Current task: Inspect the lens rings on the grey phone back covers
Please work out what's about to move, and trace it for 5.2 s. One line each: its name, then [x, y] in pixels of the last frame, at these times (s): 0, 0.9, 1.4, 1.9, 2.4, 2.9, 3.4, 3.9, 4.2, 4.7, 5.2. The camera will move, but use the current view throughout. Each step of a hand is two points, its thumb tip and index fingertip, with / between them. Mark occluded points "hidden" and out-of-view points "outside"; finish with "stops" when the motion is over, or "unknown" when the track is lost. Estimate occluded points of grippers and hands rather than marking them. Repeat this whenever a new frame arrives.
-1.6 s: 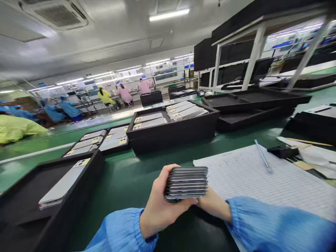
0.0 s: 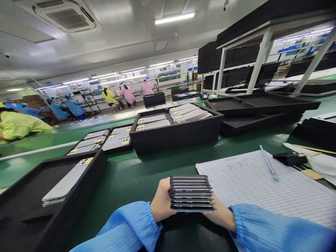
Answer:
stack of grey phone back covers: [191, 194] [186, 242] [185, 236] [187, 239] [188, 242] [188, 242] [188, 244] [187, 244] [187, 244] [189, 245] [190, 246]
right hand: [185, 202]/[179, 199] [185, 214]/[183, 191] [188, 218]/[178, 194] [189, 220]/[179, 191] [191, 209]/[181, 201] [195, 214]/[187, 216] [197, 228]/[189, 229] [196, 228]/[188, 229] [196, 228]/[188, 229] [192, 204]/[187, 203] [195, 202]/[189, 203]

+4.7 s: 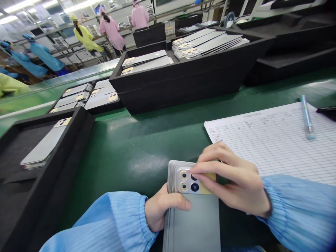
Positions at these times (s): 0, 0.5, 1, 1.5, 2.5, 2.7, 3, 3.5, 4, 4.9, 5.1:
stack of grey phone back covers: [192, 211] [192, 211] [191, 210] [192, 209] [197, 207] [197, 207] [198, 208] [196, 206] [191, 202] stops
left hand: [191, 207]/[202, 187] [190, 204]/[201, 188] [187, 199]/[197, 181] [186, 202]/[195, 180] [188, 201]/[198, 175] [191, 202]/[200, 176] [192, 204]/[202, 177] [187, 201]/[198, 171] [179, 193]/[190, 168] [179, 192]/[193, 176] [178, 191]/[195, 177]
right hand: [199, 171]/[193, 172] [203, 168]/[195, 170] [194, 187]/[187, 176] [192, 189]/[186, 183] [196, 181]/[189, 175] [197, 179]/[190, 175] [198, 174]/[192, 174] [207, 190]/[196, 189] [198, 186]/[185, 179] [202, 174]/[184, 160] [200, 174]/[185, 159]

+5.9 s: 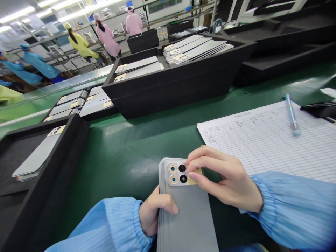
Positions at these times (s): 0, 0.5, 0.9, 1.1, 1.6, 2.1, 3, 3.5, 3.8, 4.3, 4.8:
stack of grey phone back covers: [186, 209] [186, 209] [187, 209] [186, 209] [186, 209] [187, 209] [185, 208] [185, 208] [187, 209] [179, 209] [181, 206]
small bunch of grey phone back covers: hidden hidden hidden hidden hidden hidden hidden hidden hidden [207, 184] [220, 191]
left hand: [175, 211]/[189, 182] [174, 213]/[188, 181] [174, 216]/[194, 191] [174, 216]/[193, 188] [173, 217]/[194, 186] [174, 217]/[194, 184] [174, 213]/[192, 183] [174, 213]/[192, 183] [181, 209]/[190, 179] [173, 198]/[188, 184] [176, 200]/[191, 178]
right hand: [193, 172]/[189, 175] [194, 172]/[186, 174] [196, 173]/[189, 178] [196, 174]/[188, 185] [199, 179]/[192, 185] [203, 181]/[195, 189] [203, 176]/[185, 175] [204, 180]/[193, 187] [184, 177]/[183, 153] [196, 151]/[189, 136] [196, 154]/[186, 159]

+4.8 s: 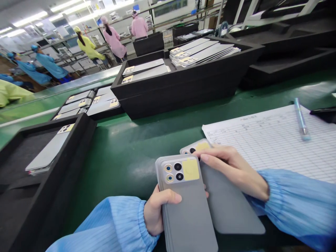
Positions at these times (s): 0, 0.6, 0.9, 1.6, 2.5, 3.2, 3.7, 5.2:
stack of grey phone back covers: [186, 206] [188, 207] [188, 207] [190, 208] [192, 210] [190, 206] stops
small bunch of grey phone back covers: [226, 193] [227, 205] [227, 205] [230, 207] [232, 210] [229, 202] [222, 165] [233, 204]
left hand: [180, 200]/[195, 179] [176, 183]/[196, 181] [172, 180]/[197, 181] [178, 185]/[191, 176] [183, 190]/[190, 169] [177, 189]/[186, 169] [174, 193]/[197, 181] [177, 182]/[186, 169]
right hand: [202, 155]/[191, 160] [190, 175]/[187, 172] [190, 174]/[185, 169] [191, 180]/[188, 173] [194, 166]/[193, 177] [191, 167]/[192, 170] [217, 132]/[210, 125] [191, 170]/[198, 169]

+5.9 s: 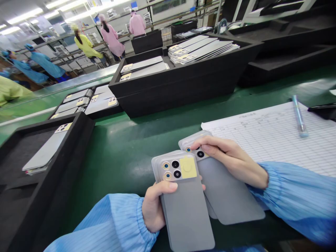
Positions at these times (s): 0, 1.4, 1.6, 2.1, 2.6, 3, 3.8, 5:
stack of grey phone back covers: [184, 203] [191, 208] [192, 207] [188, 205] [188, 204] [181, 202] [185, 202] [193, 209]
small bunch of grey phone back covers: [225, 181] [234, 207] [233, 208] [234, 209] [233, 208] [230, 200] [222, 166] [233, 206]
left hand: [175, 185]/[196, 178] [192, 197]/[206, 184] [182, 184]/[202, 180] [178, 182]/[184, 165] [177, 180]/[184, 164] [171, 183]/[186, 167] [176, 188]/[192, 172] [195, 195]/[198, 169]
right hand: [203, 144]/[192, 148] [190, 164]/[202, 174] [192, 165]/[203, 174] [188, 172]/[195, 175] [189, 181]/[187, 171] [194, 161]/[191, 158] [213, 135]/[204, 125] [184, 175]/[191, 171]

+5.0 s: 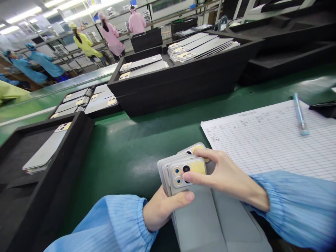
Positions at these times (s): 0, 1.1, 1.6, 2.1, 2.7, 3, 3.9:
stack of grey phone back covers: [192, 207] [192, 205] [187, 200] [184, 197] [184, 193] [186, 197] [190, 199]
small bunch of grey phone back covers: [233, 204] [234, 205] [232, 204] [225, 168] [223, 163] [219, 168] [225, 182]
left hand: [194, 193]/[197, 168] [185, 192]/[192, 167] [181, 182]/[183, 159] [178, 181]/[180, 161] [173, 185]/[179, 163] [179, 187]/[182, 162] [187, 189]/[190, 164]
right hand: [184, 174]/[190, 170] [193, 156]/[199, 175] [188, 173]/[185, 167] [203, 147]/[200, 139] [214, 133]/[207, 122] [202, 144]/[200, 115] [204, 150]/[188, 151]

